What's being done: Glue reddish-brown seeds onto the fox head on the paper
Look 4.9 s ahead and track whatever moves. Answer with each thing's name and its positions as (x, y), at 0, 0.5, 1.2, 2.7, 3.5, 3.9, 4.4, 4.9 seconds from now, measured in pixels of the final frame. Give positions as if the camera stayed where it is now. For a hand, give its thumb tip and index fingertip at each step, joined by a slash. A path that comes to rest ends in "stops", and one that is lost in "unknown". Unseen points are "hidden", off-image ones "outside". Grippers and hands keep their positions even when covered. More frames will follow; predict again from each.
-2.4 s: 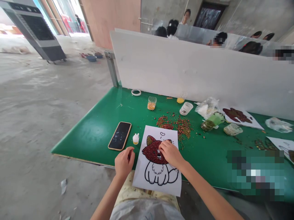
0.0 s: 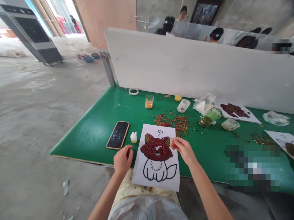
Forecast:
reddish-brown seed: hidden hidden hidden (188, 121) (169, 135) (159, 146) stops
right hand: (174, 139)/(173, 142) (199, 140)/(199, 140) (201, 142)/(198, 145) (189, 120)/(189, 122) (171, 133)/(171, 135) (160, 145)/(159, 148) stops

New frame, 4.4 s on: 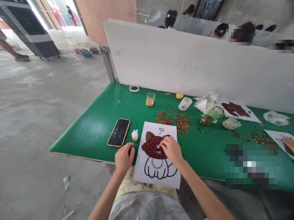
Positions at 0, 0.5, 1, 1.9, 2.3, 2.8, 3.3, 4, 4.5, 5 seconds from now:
right hand: (161, 143)/(161, 147) (161, 143)/(160, 146) (162, 142)/(161, 144) (161, 143)/(160, 145) (161, 143)/(159, 144) (165, 146)/(160, 143) (163, 149)/(158, 144) (161, 149)/(156, 143) (199, 126)/(199, 126) (197, 121)/(195, 125)

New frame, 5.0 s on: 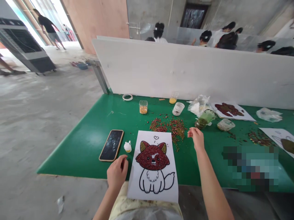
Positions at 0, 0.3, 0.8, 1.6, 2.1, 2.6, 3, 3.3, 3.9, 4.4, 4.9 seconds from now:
left hand: (125, 159)/(126, 158) (125, 160)/(126, 158) (164, 193)/(166, 186) outside outside outside (162, 197)/(162, 202) (147, 164)/(144, 167) (129, 158)/(129, 155) (129, 158)/(129, 154) (125, 159)/(128, 154)
right hand: (191, 127)/(189, 130) (181, 146)/(180, 152) (170, 180)/(167, 184) outside/(176, 216) outside/(177, 214) (186, 215)/(177, 204) (171, 182)/(171, 186) (166, 162)/(167, 164) (185, 145)/(186, 149) (168, 122)/(166, 123) (175, 124)/(172, 123)

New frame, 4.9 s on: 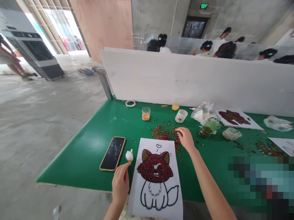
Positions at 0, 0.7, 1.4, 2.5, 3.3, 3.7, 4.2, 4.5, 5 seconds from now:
right hand: (179, 133)/(175, 131) (195, 153)/(192, 151) (186, 131)/(185, 132) (190, 137)/(185, 131) (173, 139)/(162, 135) (183, 140)/(173, 136) (185, 146)/(179, 144) (178, 140)/(172, 137) (166, 132)/(164, 134)

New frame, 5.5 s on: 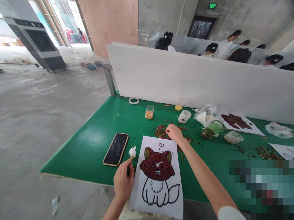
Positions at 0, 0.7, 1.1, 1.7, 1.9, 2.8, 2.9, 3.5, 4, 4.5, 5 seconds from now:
reddish-brown seed: (166, 132) (162, 155) (160, 162) stops
right hand: (168, 131)/(167, 134) (164, 153)/(163, 155) (162, 161)/(160, 164) (163, 160)/(161, 162) (162, 160)/(160, 163) (163, 161)/(161, 164) stops

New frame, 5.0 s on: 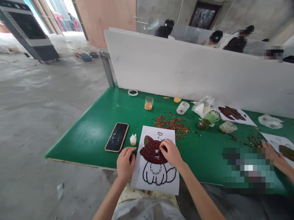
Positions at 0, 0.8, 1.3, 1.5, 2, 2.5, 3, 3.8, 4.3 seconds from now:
reddish-brown seed: hidden hidden hidden hidden hidden hidden (164, 117) (160, 149) (161, 147)
left hand: (132, 153)/(136, 149) (151, 159)/(156, 149) (152, 158)/(156, 148) (151, 158)/(157, 148) (137, 157)/(141, 153) (135, 153)/(138, 152) stops
right hand: (162, 148)/(161, 150) (164, 151)/(160, 149) (163, 153)/(158, 148) (162, 153)/(157, 149) (169, 142)/(169, 143) (165, 116)/(165, 117) (165, 117)/(164, 118) (162, 148)/(160, 150) (163, 147)/(160, 148)

